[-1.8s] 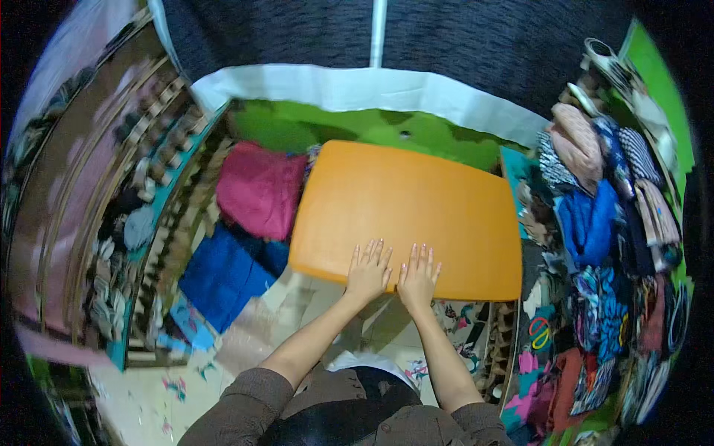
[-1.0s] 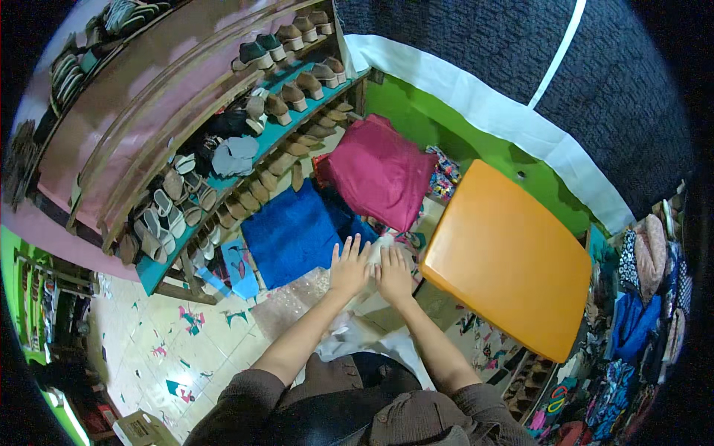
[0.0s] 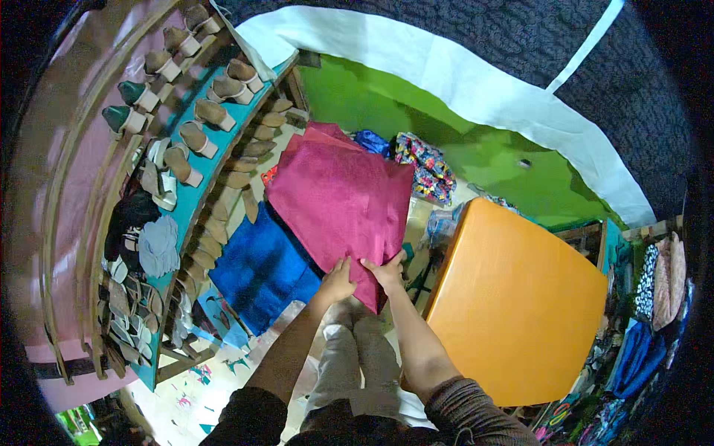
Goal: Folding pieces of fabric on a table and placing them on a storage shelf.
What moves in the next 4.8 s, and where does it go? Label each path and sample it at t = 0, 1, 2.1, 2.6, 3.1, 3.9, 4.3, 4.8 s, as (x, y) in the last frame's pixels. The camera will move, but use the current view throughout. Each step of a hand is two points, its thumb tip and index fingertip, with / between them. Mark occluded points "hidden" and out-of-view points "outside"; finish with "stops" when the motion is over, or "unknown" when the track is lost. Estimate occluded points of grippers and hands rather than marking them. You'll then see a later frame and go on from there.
magenta satin fabric: (344, 207) (280, 195) (344, 377) (390, 404) (435, 424) (548, 391) (545, 348) (522, 314)
left hand: (351, 282)/(347, 257) (276, 284)/(277, 260) (328, 422)/(330, 421) (367, 443)/(362, 440) outside (576, 401)/(583, 386) (592, 323)/(590, 309) (576, 257)/(571, 245)
right hand: (363, 261)/(408, 247) (311, 302)/(299, 283) outside/(378, 445) outside outside (611, 390)/(623, 384) (608, 336)/(618, 324) (588, 254)/(590, 251)

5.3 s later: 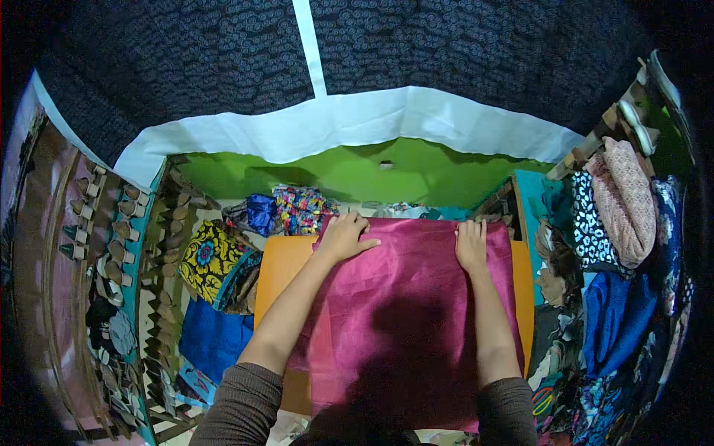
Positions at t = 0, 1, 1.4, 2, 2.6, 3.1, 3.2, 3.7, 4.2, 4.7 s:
left hand: (378, 243)/(363, 233) (360, 232)/(357, 223) (345, 238)/(348, 228) (391, 287)/(392, 261) (389, 296)/(387, 275) (421, 361)/(415, 340) (420, 361)/(414, 340) (397, 373)/(389, 354) (388, 378)/(377, 361) (334, 398)/(298, 397)
right hand: (456, 232)/(461, 229) (397, 237)/(403, 238) (414, 212)/(420, 214) (415, 222)/(424, 206) (463, 340)/(475, 322) (459, 338)/(468, 318) unknown

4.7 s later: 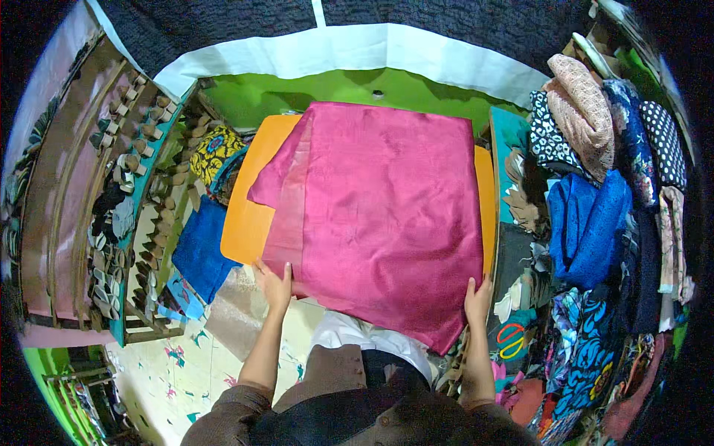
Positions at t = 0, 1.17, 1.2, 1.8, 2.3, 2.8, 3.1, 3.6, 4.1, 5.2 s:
magenta satin fabric: (377, 214) (375, 211) (374, 211) (378, 212) (400, 221) (399, 205) (398, 205) (403, 201) (396, 143) (375, 203)
left hand: (290, 266)/(258, 257) (357, 306)/(369, 275) (359, 305)/(371, 274) (370, 292)/(377, 263) (397, 293)/(408, 279) (404, 271)/(413, 257) (353, 293)/(362, 254) (333, 250)/(331, 221) (306, 184)/(319, 163) (353, 305)/(350, 275)
right hand: (471, 279)/(486, 270) (489, 269)/(488, 265) (487, 268)/(487, 264) (481, 259)/(476, 250) (523, 251)/(520, 243) (505, 253)/(504, 245) (516, 217)/(513, 207) (541, 211)/(539, 187) (554, 165)/(557, 148) (435, 298)/(439, 271)

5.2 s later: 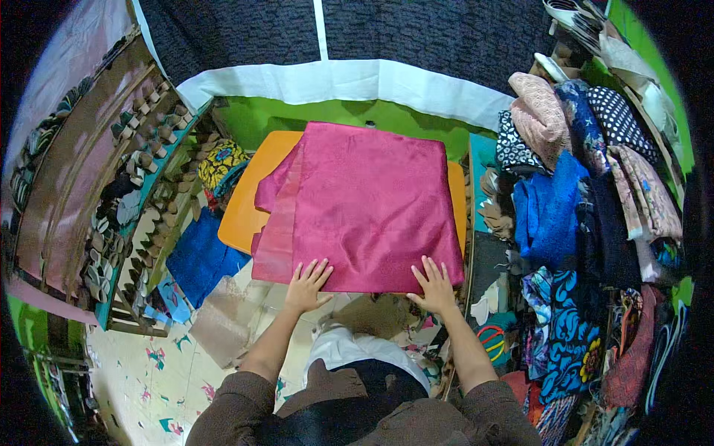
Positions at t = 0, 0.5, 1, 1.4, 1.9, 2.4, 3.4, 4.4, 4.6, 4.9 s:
magenta satin fabric: (359, 212) (361, 208) (358, 209) (357, 205) (355, 208) (346, 204) (359, 107) (357, 116) (361, 109) (359, 121)
left hand: (332, 297)/(331, 267) (294, 217)/(267, 207) (302, 211)/(278, 213) (287, 193)/(268, 189) (295, 195)/(275, 191) (283, 189)/(286, 195) (284, 117)/(291, 109) (255, 153)/(266, 143) (256, 134)/(256, 131) (284, 92)/(268, 37)
right hand: (410, 293)/(414, 266) (450, 231)/(470, 225) (440, 225)/(446, 229) (440, 219)/(447, 223) (426, 213)/(430, 218) (428, 215)/(431, 219) (451, 148)/(450, 147) (482, 187)/(480, 164) (495, 149)/(494, 127) (460, 138)/(467, 110)

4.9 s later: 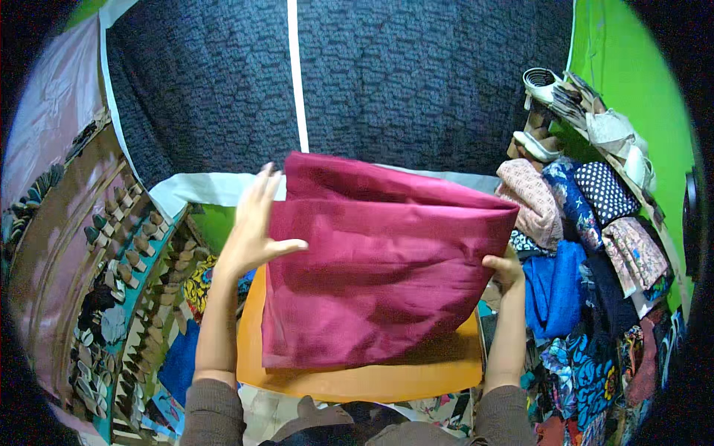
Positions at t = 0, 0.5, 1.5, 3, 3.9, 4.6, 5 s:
magenta satin fabric: (379, 265) (392, 344) (365, 434) (376, 396) (355, 340) stops
left hand: (297, 246)/(268, 174) (400, 345)/(424, 282) outside (395, 398)/(398, 379) (342, 355)/(333, 333) (360, 380)/(346, 358) (329, 404)/(334, 382)
right hand: (478, 263)/(475, 228) (481, 341)/(479, 295) (466, 426)/(446, 425) (460, 382)/(455, 366) (410, 313)/(413, 295) (432, 395)/(415, 370) (443, 381)/(423, 365)

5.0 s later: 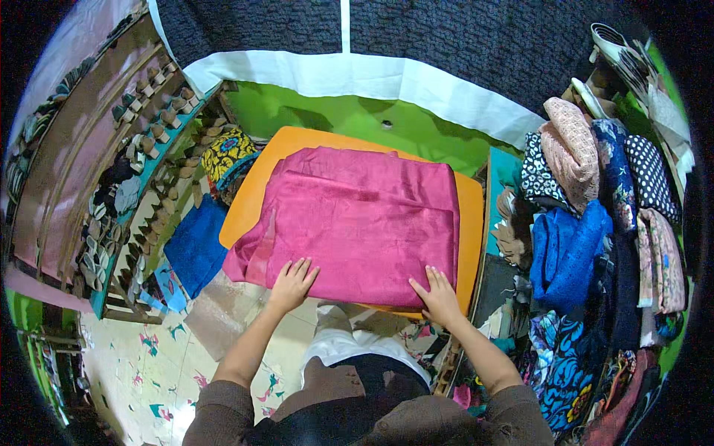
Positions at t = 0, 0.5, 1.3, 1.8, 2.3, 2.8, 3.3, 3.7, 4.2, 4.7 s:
left hand: (307, 289)/(318, 266) (297, 284)/(309, 258) (330, 192)/(326, 178) (348, 195)/(346, 178) (385, 228)/(387, 204) (383, 229)/(383, 203) unknown
right hand: (426, 307)/(412, 280) (457, 294)/(434, 261) (447, 191)/(453, 195) (440, 200)/(447, 198) (434, 206)/(441, 191) (424, 218)/(435, 200) (421, 237)/(432, 216) (423, 237)/(433, 216) (421, 234)/(433, 212) (374, 240)/(378, 221)

